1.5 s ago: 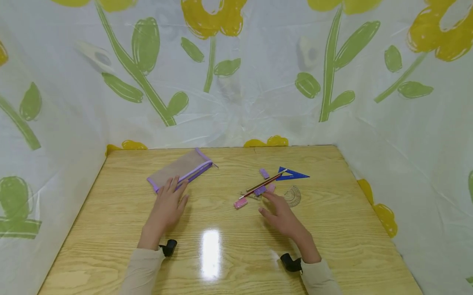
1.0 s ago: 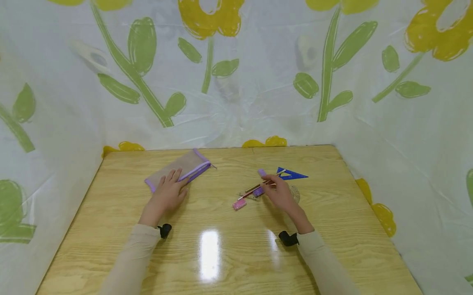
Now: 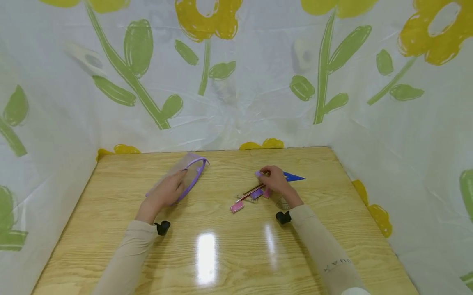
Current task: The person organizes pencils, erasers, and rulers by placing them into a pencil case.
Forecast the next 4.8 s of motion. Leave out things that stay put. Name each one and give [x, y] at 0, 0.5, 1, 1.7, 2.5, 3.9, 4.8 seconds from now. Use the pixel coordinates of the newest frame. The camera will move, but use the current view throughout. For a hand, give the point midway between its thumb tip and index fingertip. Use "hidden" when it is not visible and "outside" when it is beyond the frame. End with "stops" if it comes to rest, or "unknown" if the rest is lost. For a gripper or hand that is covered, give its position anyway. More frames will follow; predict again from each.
mesh pencil case with purple trim: [182, 173] [188, 177] [184, 173] [184, 174] [189, 174] [197, 175] [200, 175]
light purple eraser: [258, 174] [258, 174] [257, 175] [255, 173] [246, 172] [210, 155] [201, 170]
left hand: [183, 175] [180, 171] [174, 166] [173, 167] [178, 166] [187, 167] [188, 168]
right hand: [257, 173] [257, 177] [257, 176] [252, 176] [243, 173] [208, 157] [204, 152]

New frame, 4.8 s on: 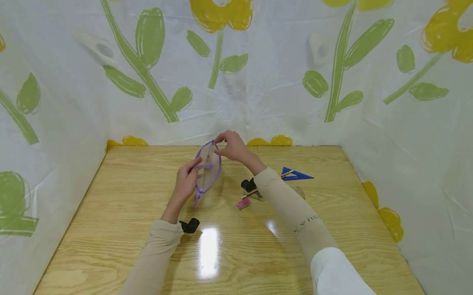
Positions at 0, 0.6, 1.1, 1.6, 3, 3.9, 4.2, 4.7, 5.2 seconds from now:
light purple eraser: [209, 166] [205, 171] [205, 171] [205, 171] [205, 172] [204, 174] [204, 173] [204, 174] [207, 177]
pink binder clip: [243, 203] [243, 203] [243, 203] [243, 203] [243, 206] [241, 204] [241, 201] [239, 190] [229, 168]
right hand: [212, 148] [228, 153] [240, 168] [244, 189] [244, 210] [241, 207] [240, 204] [238, 193] [228, 170]

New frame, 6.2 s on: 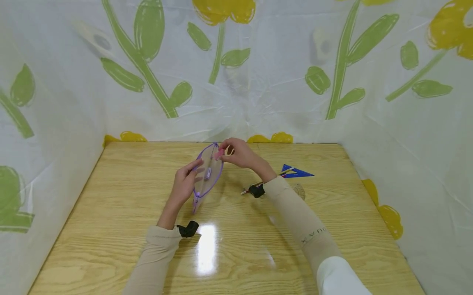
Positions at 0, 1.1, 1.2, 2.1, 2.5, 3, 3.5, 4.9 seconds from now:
pink binder clip: [221, 153] [212, 163] stops
yellow pencil: [287, 170] [287, 170] [287, 170] [287, 170] [287, 170] [287, 170] [278, 182] [274, 172]
right hand: [217, 155] [228, 153] [229, 153] [243, 167] [252, 172] [262, 173] [268, 174] [266, 170]

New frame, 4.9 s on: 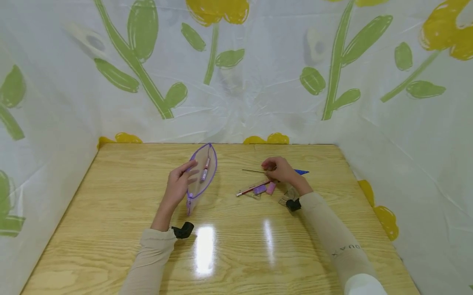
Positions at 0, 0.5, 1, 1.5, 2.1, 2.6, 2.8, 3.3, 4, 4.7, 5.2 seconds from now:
yellow pencil: [265, 172] [264, 170] [268, 170] [268, 168] [270, 168] [270, 169] [270, 169] [269, 167] [259, 170] [237, 148] [212, 152]
right hand: [262, 171] [262, 169] [261, 167] [263, 164] [266, 161] [266, 161] [266, 161] [267, 159] [256, 161] [237, 145] [211, 148]

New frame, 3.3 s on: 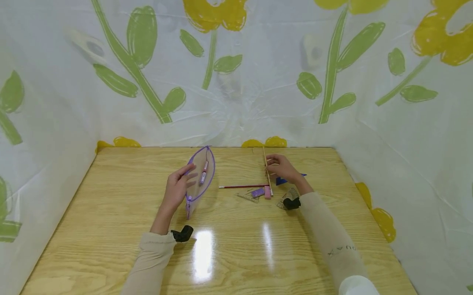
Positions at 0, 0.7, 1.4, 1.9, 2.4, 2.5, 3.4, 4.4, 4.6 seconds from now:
yellow pencil: [268, 170] [258, 173] [237, 152] [211, 156] [199, 165] [198, 165] [197, 166] [198, 179] [197, 178]
right hand: [265, 162] [255, 164] [236, 148] [209, 151] [196, 158] [195, 159] [193, 158] [201, 157] [207, 159]

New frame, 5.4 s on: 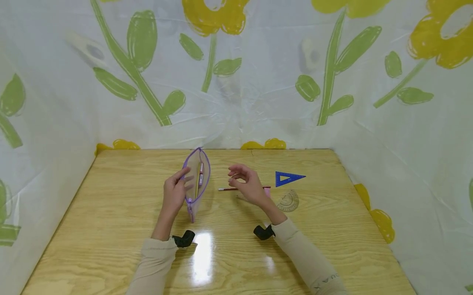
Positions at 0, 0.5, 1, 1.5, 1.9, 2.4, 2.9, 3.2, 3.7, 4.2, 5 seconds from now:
red pencil: [234, 188] [234, 188] [234, 188] [234, 188] [234, 188] [246, 194] [239, 193] [236, 194] [241, 192] [244, 184] [246, 179]
right hand: [226, 176] [235, 179] [240, 178] [240, 184] [242, 186] [242, 189] [241, 189] [241, 189] [242, 187] [242, 182] [246, 177]

